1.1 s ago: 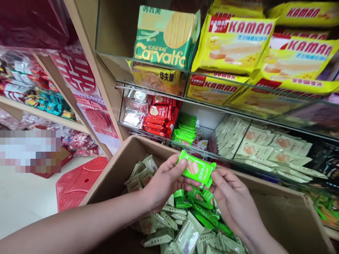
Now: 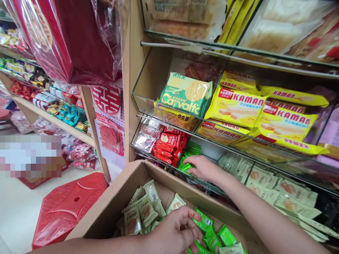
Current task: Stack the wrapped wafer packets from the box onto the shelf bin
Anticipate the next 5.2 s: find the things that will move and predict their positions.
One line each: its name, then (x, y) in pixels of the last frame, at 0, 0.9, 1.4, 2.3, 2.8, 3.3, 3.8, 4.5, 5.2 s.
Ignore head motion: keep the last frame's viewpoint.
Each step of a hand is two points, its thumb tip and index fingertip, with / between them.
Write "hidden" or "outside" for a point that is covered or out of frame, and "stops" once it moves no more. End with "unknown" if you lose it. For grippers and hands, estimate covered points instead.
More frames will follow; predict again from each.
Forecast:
green wafer packet: (185, 165) (190, 172) (190, 172) (190, 172) hidden hidden hidden hidden hidden
green wafer packet: hidden hidden hidden (206, 225) (215, 162) hidden hidden hidden hidden
green wafer packet: hidden hidden hidden hidden hidden (193, 229) (193, 229) (198, 237) (215, 216)
left hand: (204, 237)/(199, 224) outside outside/(179, 252) (202, 207)/(204, 217) (188, 178)/(195, 176) (176, 169)/(180, 169) (178, 168)/(181, 168) (178, 169)/(180, 167) (231, 241)/(225, 224)
right hand: (190, 170)/(184, 165) (206, 176)/(202, 177) outside (211, 232)/(208, 226) (219, 168)/(219, 164) (200, 141)/(201, 138) (203, 143)/(200, 140) outside/(196, 246) (228, 207)/(227, 216)

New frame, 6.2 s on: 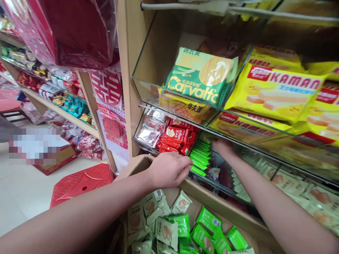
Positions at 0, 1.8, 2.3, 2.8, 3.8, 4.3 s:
green wafer packet: (203, 239) (203, 239) (203, 239) (203, 239) (204, 230) (225, 179)
left hand: (190, 168)/(190, 168) (188, 166)/(188, 166) (187, 167)/(188, 166) (187, 166)/(187, 165) (215, 210)/(219, 188) (223, 157)/(225, 156)

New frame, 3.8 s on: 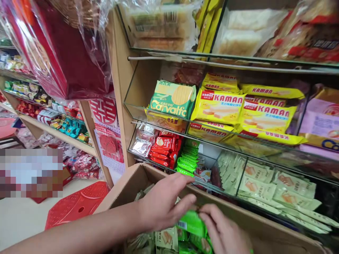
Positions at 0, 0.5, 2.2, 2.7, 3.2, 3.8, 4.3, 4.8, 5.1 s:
green wafer packet: (191, 223) (202, 175) hidden (193, 146) stops
green wafer packet: hidden hidden hidden hidden hidden (200, 237) (193, 235) (201, 171) (205, 176)
left hand: (192, 199)/(196, 182) (199, 158)/(202, 157) (198, 181)/(201, 178) (200, 189)/(201, 189) (202, 188)/(202, 190) (201, 185)/(202, 187) (205, 181)/(209, 187) (202, 164)/(198, 164) (201, 166)/(197, 163)
right hand: (202, 218)/(198, 219) (216, 164)/(211, 177) unknown

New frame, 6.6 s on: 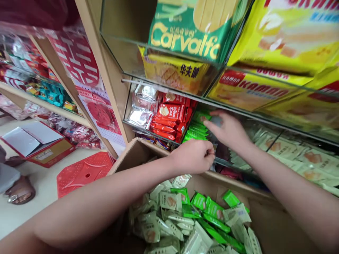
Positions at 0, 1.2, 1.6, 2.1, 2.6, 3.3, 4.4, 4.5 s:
green wafer packet: hidden (222, 166) (225, 163) (221, 131) (199, 118) (203, 119) stops
green wafer packet: hidden (215, 208) (215, 208) (215, 208) (215, 208) (215, 208) (224, 173) (225, 165)
left hand: (214, 156)/(213, 160) (235, 180)/(233, 173) (239, 171)/(233, 162) (209, 141)/(205, 131) (214, 160)/(219, 158) (214, 152)/(217, 153) (234, 174)/(230, 166) (235, 167)/(224, 155)
right hand: (208, 125)/(211, 119) (237, 163)/(229, 159) (239, 159)/(240, 161) (216, 132)/(213, 129) (201, 118)/(203, 119) (223, 170)/(217, 170) (234, 169)/(230, 160) (229, 170)/(226, 155)

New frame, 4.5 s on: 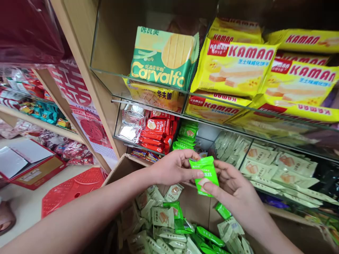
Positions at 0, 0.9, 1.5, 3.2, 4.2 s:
green wafer packet: (204, 176) (185, 134) stops
green wafer packet: hidden hidden hidden (196, 224) (212, 156)
left hand: (210, 177)/(204, 166) (197, 171)/(193, 173) (199, 175)/(197, 176) (199, 170)/(199, 173) (199, 153)/(190, 158)
right hand: (207, 180)/(206, 165) (187, 134)/(187, 129) (186, 136)/(187, 132) (205, 224)/(197, 226) (215, 156)/(215, 155)

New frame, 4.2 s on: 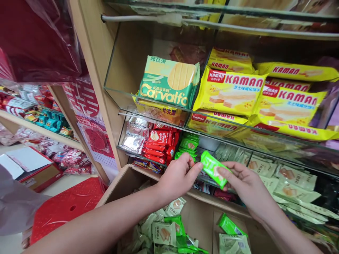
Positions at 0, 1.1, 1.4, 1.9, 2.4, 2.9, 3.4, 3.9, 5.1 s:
green wafer packet: (215, 169) (189, 145) (188, 149) (188, 149) (188, 149) (188, 149) hidden hidden hidden
green wafer packet: (175, 224) (175, 224) (175, 224) (178, 227) (210, 190) (210, 174) (188, 151) (188, 151) (187, 155)
left hand: (202, 166)/(193, 171) (204, 182)/(200, 184) (205, 180)/(200, 183) (205, 186)/(204, 187) (210, 187)/(205, 175) (202, 168)/(196, 161) (200, 182)/(201, 182) (200, 185)/(202, 184) (208, 183)/(207, 186)
right hand: (217, 168)/(217, 168) (189, 147)/(193, 141) (208, 223)/(207, 229) (183, 222)/(186, 230) (224, 190)/(220, 192) (224, 182)/(228, 181) (190, 151)/(195, 152) (187, 155)/(192, 157) (197, 239)/(190, 242)

